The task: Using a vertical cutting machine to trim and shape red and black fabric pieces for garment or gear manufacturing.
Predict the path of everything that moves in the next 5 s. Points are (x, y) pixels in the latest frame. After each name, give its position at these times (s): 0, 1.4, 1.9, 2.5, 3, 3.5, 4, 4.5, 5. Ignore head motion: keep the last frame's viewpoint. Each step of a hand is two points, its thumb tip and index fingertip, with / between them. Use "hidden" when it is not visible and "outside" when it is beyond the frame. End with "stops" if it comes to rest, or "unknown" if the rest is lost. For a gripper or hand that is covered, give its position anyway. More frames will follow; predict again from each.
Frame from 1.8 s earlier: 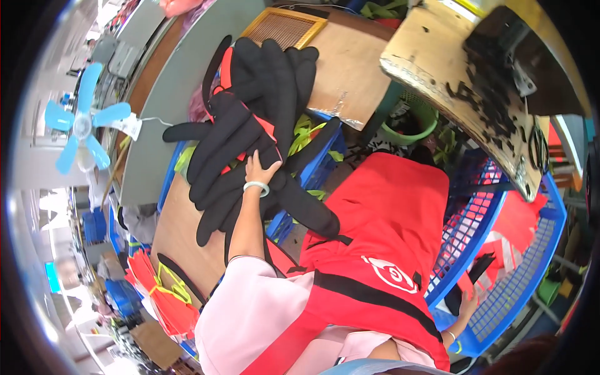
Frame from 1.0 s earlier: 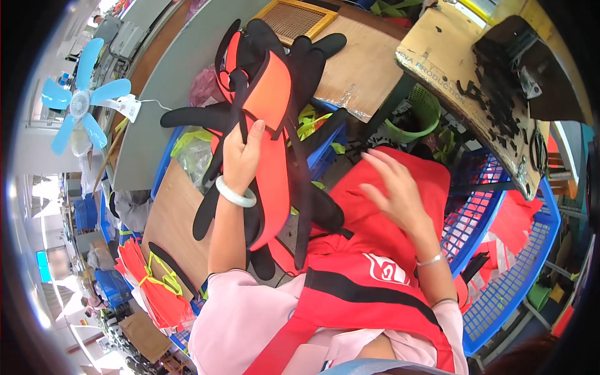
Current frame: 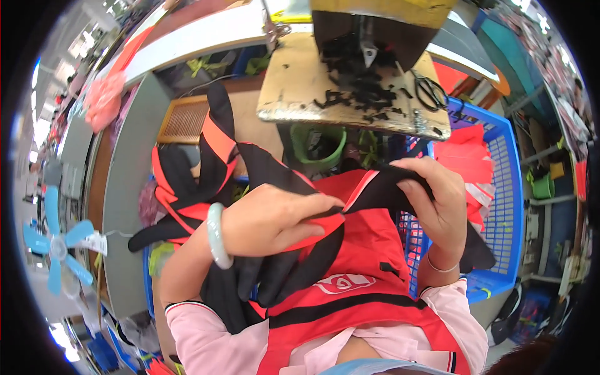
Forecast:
bunch of linked red and black fabric pieces: (295, 220) (332, 139) (334, 162) (334, 136) (338, 114) (321, 134) (315, 169) (337, 168) (346, 126)
red and black fabric piece: (412, 197) (421, 99) (411, 134) (413, 113) (411, 89) (442, 137) (463, 226) stops
left hand: (318, 234)/(335, 204) (357, 68)/(356, 69) (342, 145)/(339, 134) (345, 100)/(343, 93) (345, 76)/(341, 72) (325, 95)/(322, 94) (325, 127)/(322, 111) (331, 149)/(351, 127) (339, 97)/(334, 96)
right hand: (398, 184)/(400, 167) (375, 77)/(378, 78) (397, 120)/(387, 128) (393, 112)/(395, 102) (387, 86)/(390, 79) (432, 131)/(438, 126) (341, 179)/(347, 152) (392, 164)/(384, 151) (392, 98)/(392, 101)

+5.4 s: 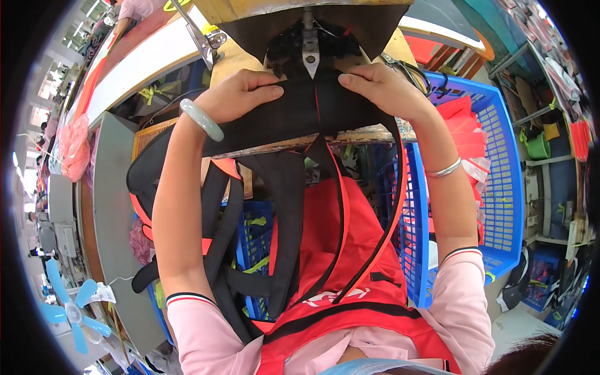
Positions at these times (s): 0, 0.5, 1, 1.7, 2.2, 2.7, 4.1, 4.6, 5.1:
bunch of linked red and black fabric pieces: (295, 131) (285, 158) (292, 193) (286, 227) (285, 214) (293, 136) (293, 204) (301, 203) (302, 205)
left hand: (281, 92)/(275, 97) (255, 98)/(256, 89) (318, 187)/(313, 170) (268, 199)/(278, 183) (261, 192)/(264, 175) (274, 113)/(274, 106) (281, 169)/(286, 167) (287, 173)/(288, 157) (298, 210)/(282, 165)
right hand: (341, 80)/(347, 85) (359, 84)/(362, 87) (353, 151)/(356, 146) (276, 194)/(305, 145) (366, 179)/(356, 163) (362, 105)/(357, 94) (358, 217)/(355, 213) (358, 196)/(352, 187) (335, 216)/(328, 206)

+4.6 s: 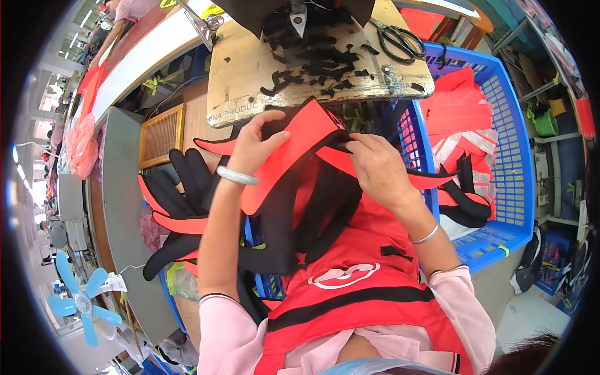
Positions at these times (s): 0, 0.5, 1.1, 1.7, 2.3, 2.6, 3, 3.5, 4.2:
bunch of linked red and black fabric pieces: (302, 164) (304, 167) (215, 242) (274, 244) (292, 113) (293, 99) (291, 96) (283, 113) (350, 244)
left hand: (287, 136)/(288, 122) (301, 172)/(281, 125) (161, 255)/(153, 213) (253, 222)/(273, 201) (263, 97)/(245, 89) (261, 83)/(253, 76) (258, 79)/(251, 75) (243, 90)/(248, 86) (341, 246)/(367, 244)
right hand: (359, 153)/(351, 144) (338, 178)/(330, 168) (259, 238)/(247, 231) (390, 236)/(348, 222) (379, 79)/(359, 58) (369, 61)/(350, 46) (369, 55)/(350, 44) (383, 65)/(365, 52) (433, 208)/(415, 185)

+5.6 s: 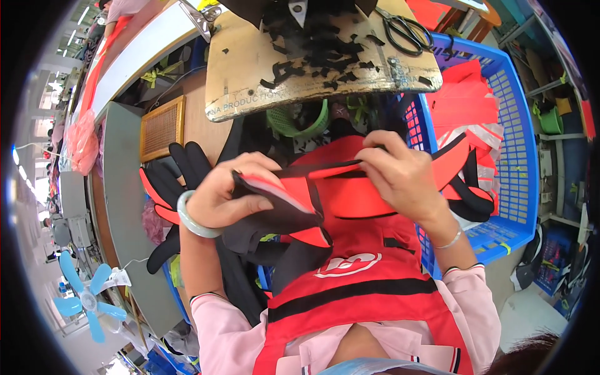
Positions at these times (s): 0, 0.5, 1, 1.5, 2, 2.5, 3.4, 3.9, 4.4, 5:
bunch of linked red and black fabric pieces: (295, 206) (282, 148) (289, 103) (289, 92) (285, 112) (293, 200) (251, 263) (289, 264) (288, 233) (306, 239)
red and black fabric piece: (366, 192) (392, 101) (378, 51) (370, 36) (388, 40) (467, 177) (467, 213) stops
left hand: (268, 208)/(277, 188) (254, 124)/(266, 103) (256, 77)/(268, 63) (256, 67)/(267, 58) (254, 76)/(263, 61) (272, 188)/(279, 171) (180, 247)/(183, 222) (243, 255)/(231, 235) (248, 220)/(249, 205) (265, 230)/(267, 200)
right hand: (369, 163)/(368, 158) (384, 61)/(394, 59) (368, 25)/(380, 26) (362, 17)/(375, 16) (389, 17)/(401, 18) (481, 150)/(483, 145) (359, 217)/(333, 198) (411, 241)/(390, 215) (290, 226)/(259, 186) (363, 219)/(368, 211)

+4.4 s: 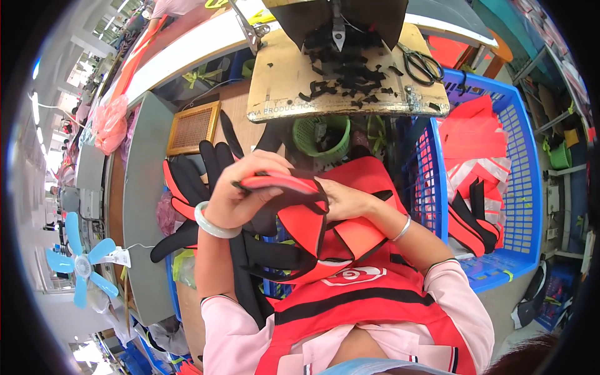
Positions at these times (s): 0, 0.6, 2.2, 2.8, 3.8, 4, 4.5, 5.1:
bunch of linked red and black fabric pieces: (309, 216) (326, 217) (342, 92) (346, 82) (356, 144) (366, 150) (341, 178) (303, 102)
red and black fabric piece: hidden hidden (395, 58) (394, 49) (409, 91) (417, 99) (395, 183) (384, 63)
left hand: (280, 191)/(285, 176) (289, 210)/(296, 184) (298, 81)/(299, 67) (297, 71)/(293, 64) (318, 160)/(332, 135) (341, 164)/(358, 135) (313, 177)/(329, 151) (291, 95)/(291, 89)
right hand: (309, 216)/(288, 178) (377, 198)/(382, 194) (382, 69)/(392, 66) (381, 59)/(391, 55) (413, 94)/(418, 96) (419, 102)/(425, 103) (381, 189)/(373, 172) (378, 78)/(381, 74)

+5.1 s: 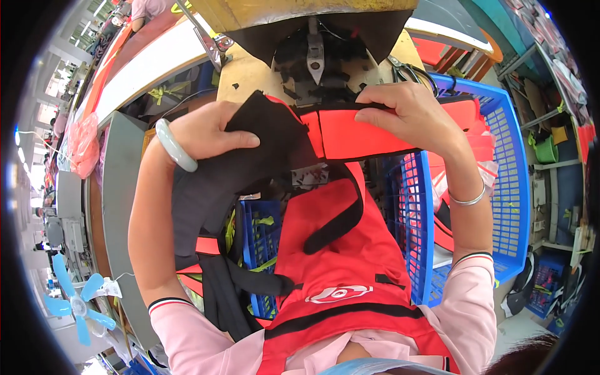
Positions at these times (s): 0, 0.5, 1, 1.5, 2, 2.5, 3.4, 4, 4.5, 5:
bunch of linked red and black fabric pieces: (272, 150) (271, 125) (270, 116) (266, 118) (248, 147) (287, 206) (290, 148) (287, 105) (279, 96) (283, 89)
red and black fabric piece: (380, 131) (372, 114) (368, 103) (370, 106) (442, 143) (439, 222) stops
left hand: (256, 143)/(257, 131) (257, 123)/(240, 113) (260, 108)/(241, 98) (257, 105)/(239, 97) (224, 137)/(231, 122) (235, 222)/(253, 190) (239, 176)/(258, 143) (227, 127)/(251, 92) (229, 115)/(245, 85) (227, 114)/(241, 82)
right hand: (363, 116)/(367, 106) (363, 101)/(365, 92) (359, 87)/(363, 80) (359, 87)/(365, 78) (444, 126)/(448, 125) (363, 226)/(349, 176) (399, 130)/(359, 99) (396, 105)/(365, 78) (394, 92)/(367, 75) (391, 90)/(371, 71)

